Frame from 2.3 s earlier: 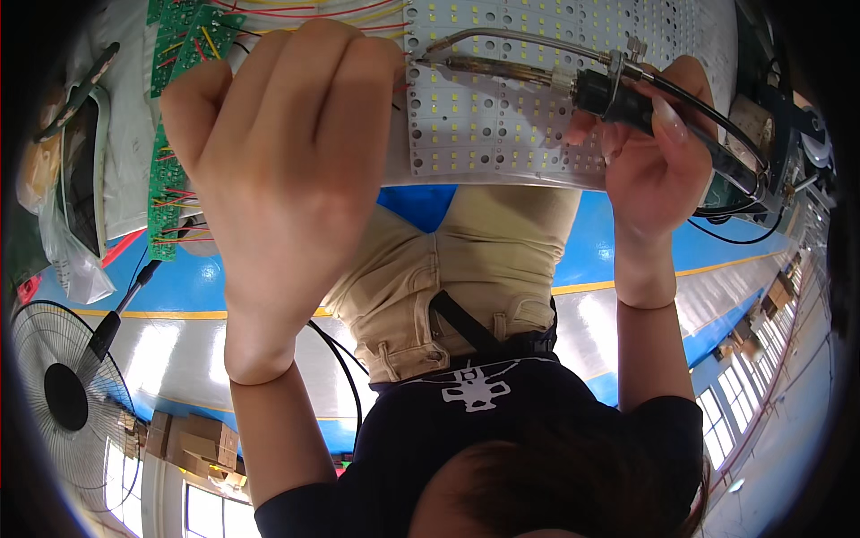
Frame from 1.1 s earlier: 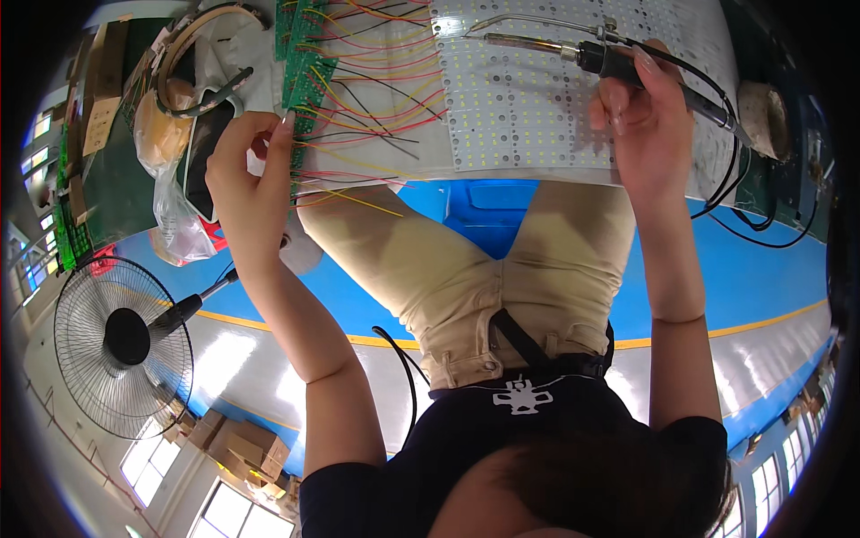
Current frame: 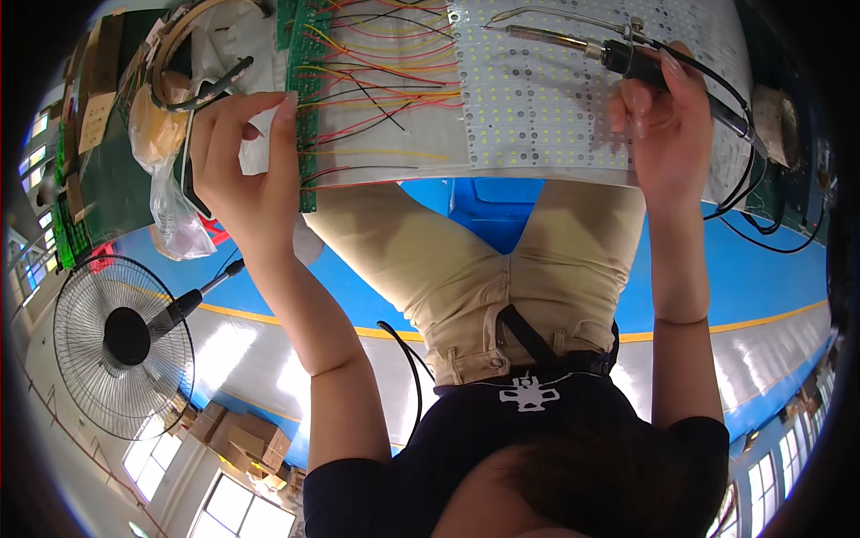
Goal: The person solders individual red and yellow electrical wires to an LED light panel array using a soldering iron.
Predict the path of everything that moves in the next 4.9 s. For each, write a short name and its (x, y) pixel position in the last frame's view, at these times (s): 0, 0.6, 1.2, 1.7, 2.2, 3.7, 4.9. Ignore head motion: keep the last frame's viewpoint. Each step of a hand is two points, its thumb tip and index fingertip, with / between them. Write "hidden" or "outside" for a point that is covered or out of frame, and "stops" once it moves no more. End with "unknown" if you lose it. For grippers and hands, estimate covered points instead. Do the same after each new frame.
green circuit board strip with wires: (308, 118) (308, 126) (308, 77) stops
yellow wire: hidden hidden hidden hidden hidden (409, 113) (432, 118)
red wire: (370, 122) (370, 122) (381, 99) (368, 115) (376, 110) (383, 113) (438, 121)
left hand: (282, 101)/(272, 97) (292, 120)/(291, 105) (327, 111)/(327, 99) (314, 120)/(315, 113) (321, 123)/(328, 112) (324, 127)/(334, 110) (408, 125)/(410, 116)
right hand: (668, 64)/(625, 53) (675, 64)/(634, 58) (676, 66)/(643, 58) (675, 64)/(635, 47) stops

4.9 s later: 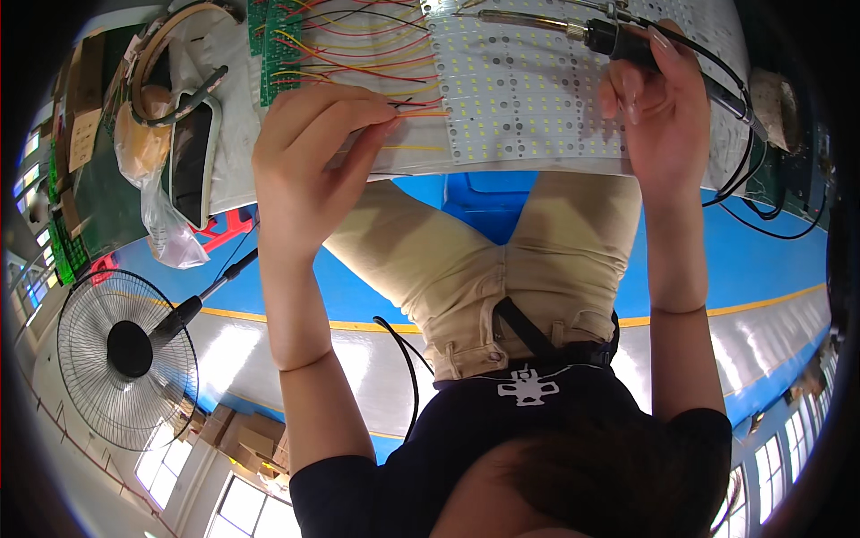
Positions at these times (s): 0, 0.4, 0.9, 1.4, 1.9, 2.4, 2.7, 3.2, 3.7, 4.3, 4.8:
soldering iron with solder feed tube: (615, 40) (619, 39) (622, 37) (628, 45) (629, 106) (630, 112) (622, 107) (621, 110) (625, 110) (623, 108) (659, 53)
yellow wire: (414, 113) (410, 122) (430, 124) (441, 116) (453, 115) (458, 116) (457, 116) (458, 114) (459, 113) stops
red wire: (419, 117) (418, 121) (437, 127) stops
left hand: (388, 123)/(389, 114) (377, 129)/(376, 122) (410, 130)/(409, 115) (410, 127)/(415, 115) (421, 129)/(422, 115) stops
right hand: (667, 48)/(625, 36) (672, 47)/(628, 35) (665, 39)/(640, 41) (684, 50)/(637, 39) (672, 78)/(628, 87) (664, 99)/(619, 101) (651, 104)/(615, 96) (644, 97)/(607, 90) (660, 91)/(610, 90) (670, 88)/(614, 87) (686, 76)/(669, 49)

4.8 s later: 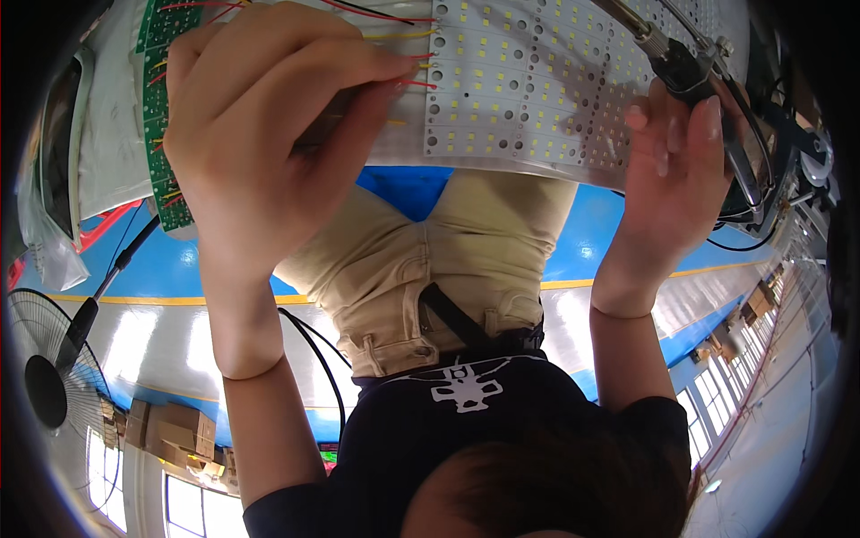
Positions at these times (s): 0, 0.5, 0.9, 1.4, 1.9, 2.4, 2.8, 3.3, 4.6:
soldering iron with solder feed tube: (685, 74) (655, 100) (647, 110) (643, 112) (652, 115) (645, 112) (640, 109) (638, 109) (647, 102)
red wire: (419, 83) (419, 83) (419, 83) (419, 83) (419, 83) (419, 83) (419, 83) (419, 83) (391, 87)
right hand: (707, 109)/(696, 74) (714, 91)/(679, 74) (694, 94)/(690, 92) (696, 95)/(667, 95) (704, 99)/(669, 93) (697, 92)/(670, 91) (686, 89)/(680, 84) (692, 101)/(665, 110) (709, 108)/(675, 104)

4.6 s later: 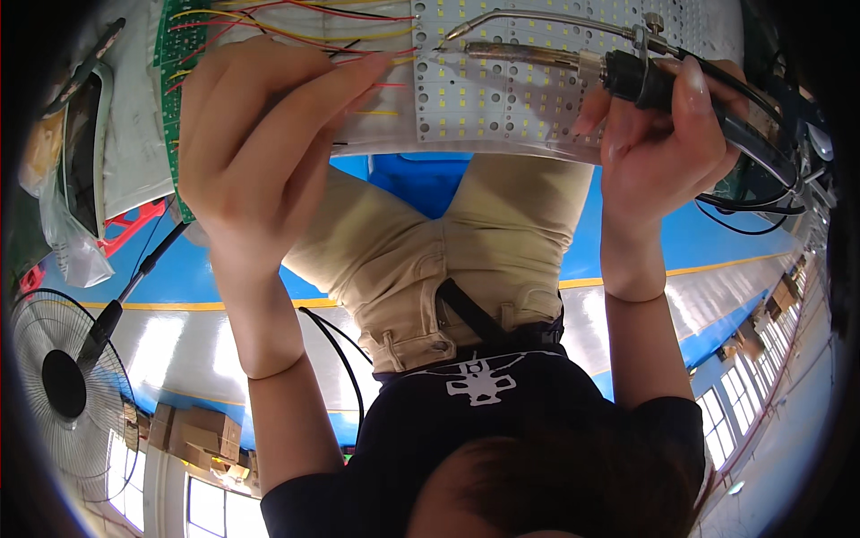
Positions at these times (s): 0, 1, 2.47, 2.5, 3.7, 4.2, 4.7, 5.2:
soldering iron with solder feed tube: (640, 81) (623, 96) (626, 91) (626, 91) (632, 90) (629, 89) (633, 94) (649, 89)
red wire: (390, 85) (403, 81) (410, 79) (411, 79) (410, 80) (409, 80) (386, 76) (363, 74)
left hand: (329, 102)/(359, 58) (350, 97)/(367, 79) (357, 94)/(376, 75) stops
right hand: (700, 78)/(668, 80) (650, 81)/(649, 76) (639, 80)/(654, 62) (640, 80)/(654, 63) (675, 80)/(624, 85) (676, 74)/(637, 90) (683, 84)/(634, 103) (678, 70)/(662, 68)

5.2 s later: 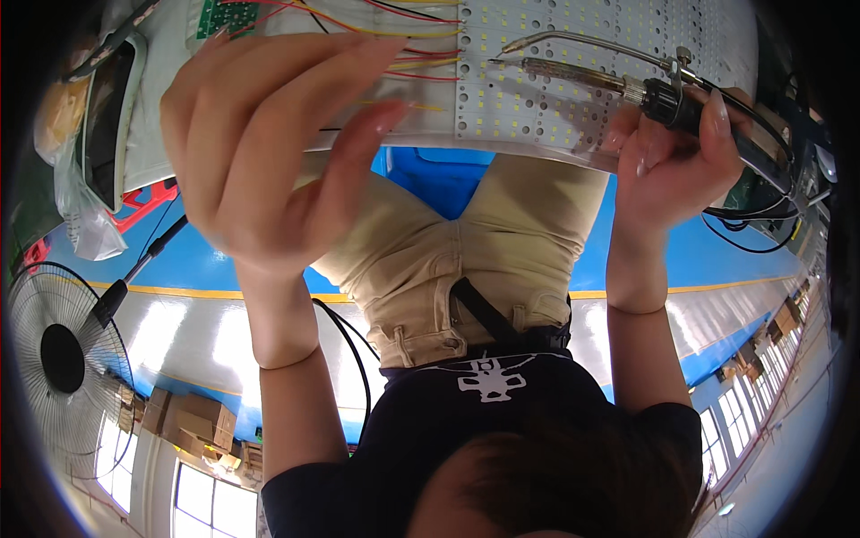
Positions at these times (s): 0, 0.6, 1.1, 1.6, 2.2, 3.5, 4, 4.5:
soldering iron with solder feed tube: (673, 106) (672, 90) (665, 88) (660, 85) (660, 85) (650, 80) (645, 87) (642, 92)
yellow wire: (425, 108) (425, 108) (425, 108) (425, 108) (425, 108) (425, 108) (437, 84) (443, 85)
red wire: hidden (327, 67) (329, 74) (341, 81) (357, 121) (434, 112) (438, 97) (442, 100)
left hand: (360, 94)/(377, 64) (229, 123)/(219, 106) (240, 114)/(227, 101) (224, 117)/(219, 104) (277, 126)/(259, 118) (368, 107)/(393, 93) (370, 90)/(395, 72) (402, 103)/(409, 87)
right hand: (701, 90)/(685, 87) (692, 84)/(664, 71) (691, 80)/(667, 82) (664, 83)/(662, 73) (663, 87)/(670, 67) (691, 82)/(649, 80) (694, 83)/(659, 90) (692, 82)/(657, 84)

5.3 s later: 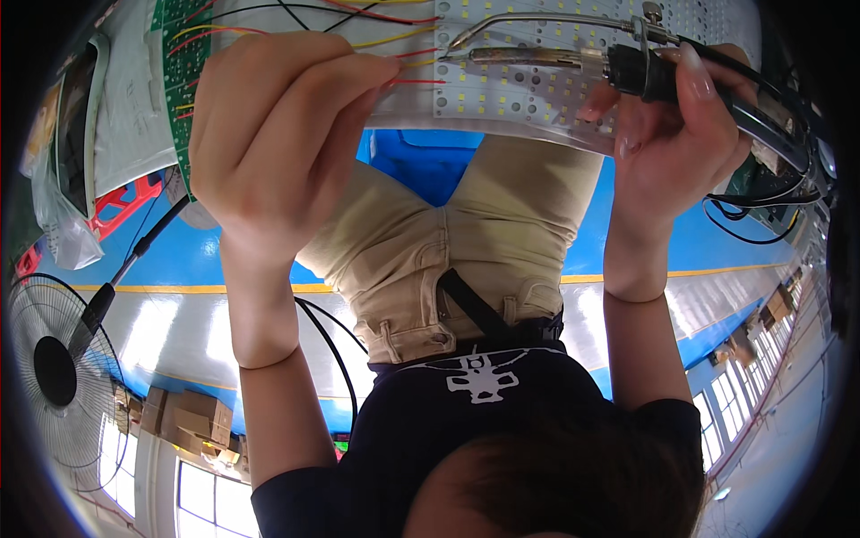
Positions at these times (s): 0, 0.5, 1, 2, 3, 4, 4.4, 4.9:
soldering iron with solder feed tube: (642, 73) (649, 77) (650, 78) (650, 79) (662, 80) (646, 81) stops
yellow wire: (414, 65) (417, 64) (416, 64) (430, 61) (380, 64) stops
red wire: (418, 82) (418, 82) (418, 82) (418, 82) (418, 101) (418, 82) (421, 80) hidden
left hand: (342, 79)/(370, 59) (345, 74)/(370, 59) (345, 77)/(369, 59) (379, 73)/(397, 56) (355, 107)/(383, 76) (359, 102)/(381, 85) (363, 98)/(383, 83) unknown
right hand: (694, 63)/(652, 72) (710, 71)/(665, 83) (714, 79)/(653, 88) (713, 78)/(662, 76) (709, 78)/(651, 64) (701, 72)/(655, 65) stops

